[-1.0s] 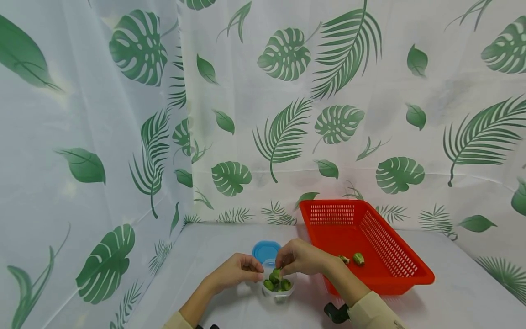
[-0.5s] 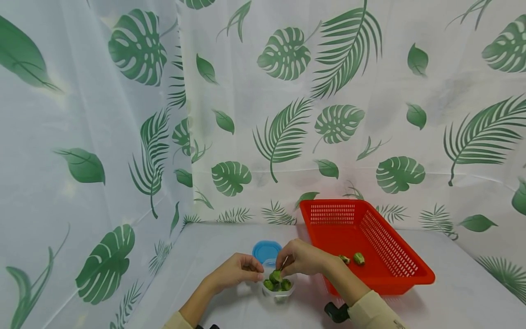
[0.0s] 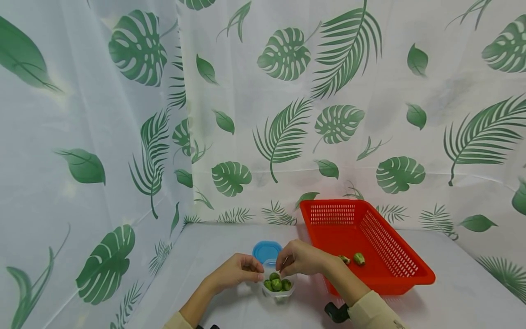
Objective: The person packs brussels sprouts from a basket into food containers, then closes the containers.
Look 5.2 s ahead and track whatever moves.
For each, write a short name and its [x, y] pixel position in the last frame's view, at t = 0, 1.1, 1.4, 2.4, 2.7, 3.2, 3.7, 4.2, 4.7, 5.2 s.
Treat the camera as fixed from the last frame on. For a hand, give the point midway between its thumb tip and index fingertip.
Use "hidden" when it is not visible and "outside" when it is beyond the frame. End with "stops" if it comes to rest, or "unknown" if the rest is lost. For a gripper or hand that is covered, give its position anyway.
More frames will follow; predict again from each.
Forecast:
right hand: [287, 273] [283, 266] [284, 262] [289, 239] [294, 232] [304, 221] [315, 216] [325, 214] [334, 218] [336, 223]

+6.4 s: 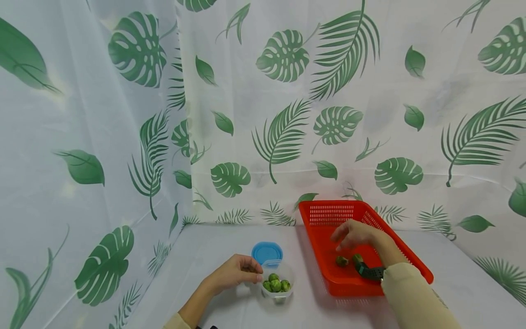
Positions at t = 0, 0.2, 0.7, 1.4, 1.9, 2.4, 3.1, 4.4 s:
brown-spotted brussels sprout: [342, 260] [342, 260] [342, 260] [342, 260] [342, 260] [341, 259] [339, 259] [334, 248]
right hand: [342, 244] [341, 241] [344, 244] [345, 251] [346, 254] [347, 256] [346, 256] [339, 248]

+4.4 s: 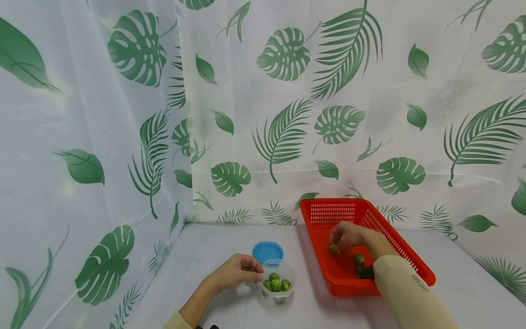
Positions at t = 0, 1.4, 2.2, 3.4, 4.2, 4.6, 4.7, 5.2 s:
brown-spotted brussels sprout: [334, 248] [327, 225] [320, 217] [300, 206] [287, 208] [282, 210] [281, 212] [277, 223]
right hand: [340, 247] [333, 224] [326, 217] [307, 207] [296, 208] [290, 211] [290, 212] [287, 224]

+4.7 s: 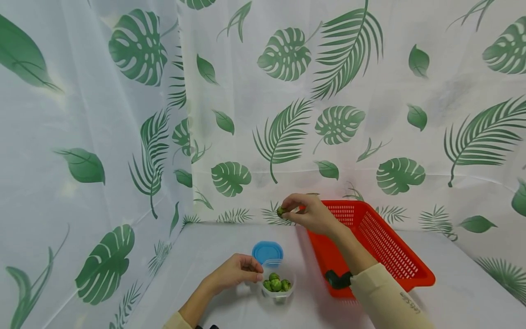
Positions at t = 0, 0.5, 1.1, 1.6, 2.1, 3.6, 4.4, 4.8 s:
brown-spotted brussels sprout: [281, 212] [278, 223] [277, 233] [277, 239] [278, 244] [277, 266] [276, 272] [276, 273]
right hand: [290, 212] [287, 224] [286, 234] [286, 239] [286, 245] [284, 267] [283, 272] [283, 273]

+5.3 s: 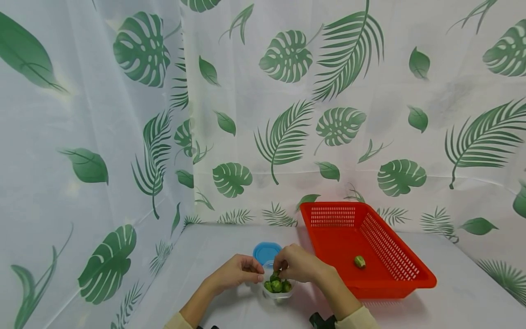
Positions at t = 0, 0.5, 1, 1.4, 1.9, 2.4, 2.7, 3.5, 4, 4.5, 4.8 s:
right hand: [285, 275] [286, 274] [285, 271] [284, 262] [285, 254] [289, 239] [297, 232] [314, 217] [324, 213] [334, 214] [338, 215]

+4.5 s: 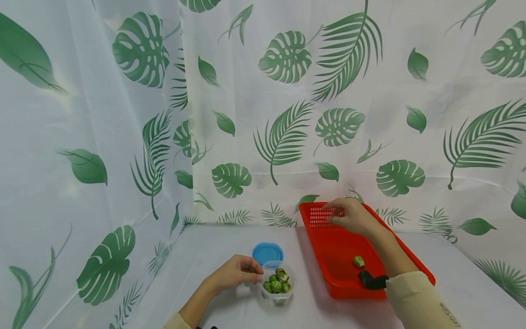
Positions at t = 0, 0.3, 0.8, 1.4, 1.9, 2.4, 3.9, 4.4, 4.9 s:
right hand: [333, 214] [337, 215] [343, 218] [347, 226] [352, 233] [353, 236] [360, 250] [362, 255] [362, 256]

